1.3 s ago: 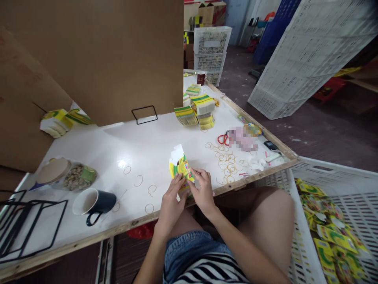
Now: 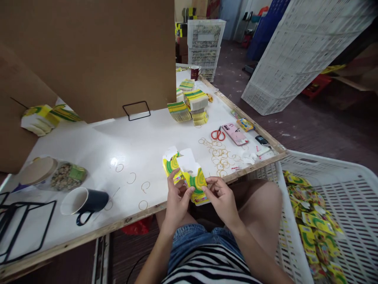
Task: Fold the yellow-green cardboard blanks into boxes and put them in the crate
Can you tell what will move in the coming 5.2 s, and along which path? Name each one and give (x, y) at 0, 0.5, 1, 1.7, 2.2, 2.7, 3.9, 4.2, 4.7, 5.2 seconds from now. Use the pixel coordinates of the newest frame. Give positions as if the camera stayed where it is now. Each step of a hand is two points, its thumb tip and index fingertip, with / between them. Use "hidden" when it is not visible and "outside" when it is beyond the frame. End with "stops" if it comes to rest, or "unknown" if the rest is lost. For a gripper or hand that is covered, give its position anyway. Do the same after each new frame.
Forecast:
yellow-green cardboard box blank: (196, 184) (207, 200) (208, 197) (207, 194) (212, 196) (320, 215) hidden hidden hidden hidden
yellow-green cardboard box blank: (171, 164) (171, 164) (171, 164) (171, 164) (171, 164) (175, 168) (173, 167) (173, 188) (173, 191) (179, 191)
left hand: (195, 186)/(179, 169) (203, 202)/(197, 179) (205, 198)/(202, 181) (205, 196)/(202, 179) (205, 197)/(203, 180) (180, 184)/(176, 169) (172, 183)/(166, 169) (170, 190)/(180, 176) (177, 188)/(181, 177) (184, 194)/(172, 174)
right hand: (203, 188)/(204, 182) (211, 186)/(207, 187) (211, 190)/(207, 181) (209, 189)/(207, 180) (221, 185)/(220, 180) (288, 173)/(278, 174) (188, 175)/(189, 173) (188, 189)/(190, 183) (187, 196)/(188, 191) (193, 194)/(196, 181)

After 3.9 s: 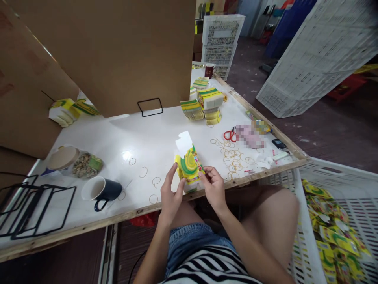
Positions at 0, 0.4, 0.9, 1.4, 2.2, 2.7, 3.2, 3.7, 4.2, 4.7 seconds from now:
yellow-green cardboard box blank: (189, 163) (191, 182) (192, 184) (197, 183) (195, 218) (210, 227) (227, 237) (223, 212) (231, 212) hidden
left hand: (184, 179)/(178, 165) (183, 186)/(192, 173) (190, 184)/(193, 174) (196, 190)/(184, 170) (210, 231)/(203, 199) unknown
right hand: (200, 172)/(201, 171) (201, 186)/(201, 180) (199, 193)/(199, 189) (205, 192)/(208, 179) unknown

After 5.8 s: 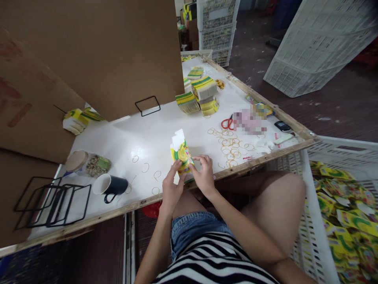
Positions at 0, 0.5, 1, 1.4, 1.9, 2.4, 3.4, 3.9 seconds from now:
yellow-green cardboard box blank: (183, 154) (185, 168) (186, 171) (188, 170) (188, 174) (191, 171) (203, 191) (205, 184)
left hand: (185, 174)/(182, 163) (176, 174)/(183, 168) (183, 175)/(189, 168) (185, 171)/(184, 164) (183, 170)/(183, 170) (189, 174)/(177, 164) (199, 190)/(193, 174) (202, 185)/(201, 170)
right hand: (192, 163)/(191, 160) (195, 173)/(195, 168) (193, 177)/(192, 174) (195, 176)/(196, 179) (195, 178)/(196, 183) (198, 175)/(199, 170) (205, 175)/(205, 178) (209, 180)/(206, 171)

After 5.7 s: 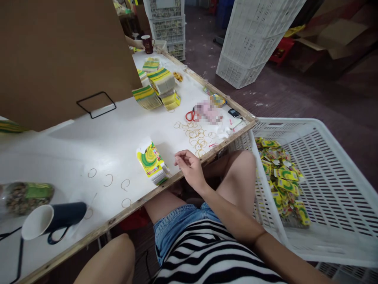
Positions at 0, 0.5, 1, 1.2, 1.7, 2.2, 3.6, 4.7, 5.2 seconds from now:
yellow-green cardboard box blank: (150, 159) (151, 159) (150, 159) (148, 157) (170, 157) (177, 165) (176, 174) (192, 186) (193, 185)
right hand: (176, 157)/(175, 158) (152, 170)/(158, 154) (156, 168)/(157, 158) (158, 167)/(161, 162) (182, 161)/(184, 162) (190, 169)/(192, 168) (184, 181)/(184, 186) (201, 173)/(193, 172) (196, 177)/(191, 168)

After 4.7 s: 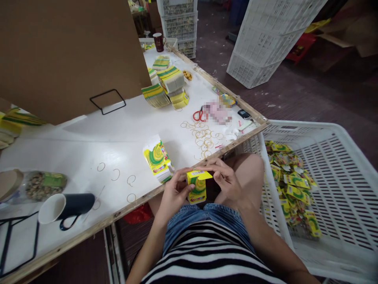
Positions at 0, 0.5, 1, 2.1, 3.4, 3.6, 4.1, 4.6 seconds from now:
yellow-green cardboard box blank: (197, 186) (198, 186) (309, 148) hidden hidden hidden hidden hidden
yellow-green cardboard box blank: (157, 156) (157, 156) (155, 157) (170, 163) (171, 180) (172, 176) (183, 174) (191, 189)
left hand: (195, 186)/(192, 171) (198, 184)/(194, 168) (170, 175)/(161, 158) (154, 173)/(159, 174) (164, 179)/(170, 173) (171, 174)/(172, 169) (181, 177)/(168, 159) (188, 189)/(183, 175)
right hand: (207, 174)/(198, 173) (201, 177)/(197, 168) (257, 159)/(254, 157) (180, 167)/(181, 164) (180, 179)/(178, 175) (180, 181)/(180, 179) (189, 175)/(189, 161) (193, 173)/(192, 176)

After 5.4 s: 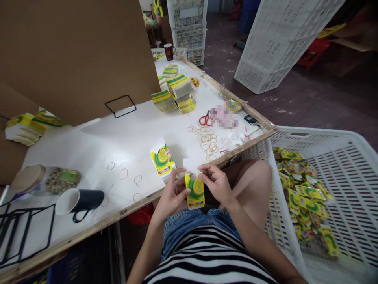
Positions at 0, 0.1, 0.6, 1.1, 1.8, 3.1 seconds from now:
yellow-green cardboard box blank: (195, 189) (196, 187) (197, 184) (204, 187) hidden hidden
yellow-green cardboard box blank: (162, 159) (162, 159) (162, 159) (162, 159) (163, 159) (176, 173)
left hand: (193, 189)/(186, 171) (193, 188)/(183, 166) (196, 186)/(193, 170) (202, 187)/(198, 170) (170, 174)/(167, 162) (167, 173)/(177, 168)
right hand: (199, 174)/(198, 170) (200, 174)/(201, 162) (202, 178)/(198, 169) (205, 176)/(200, 170) (216, 165)/(214, 165) (186, 174)/(185, 169)

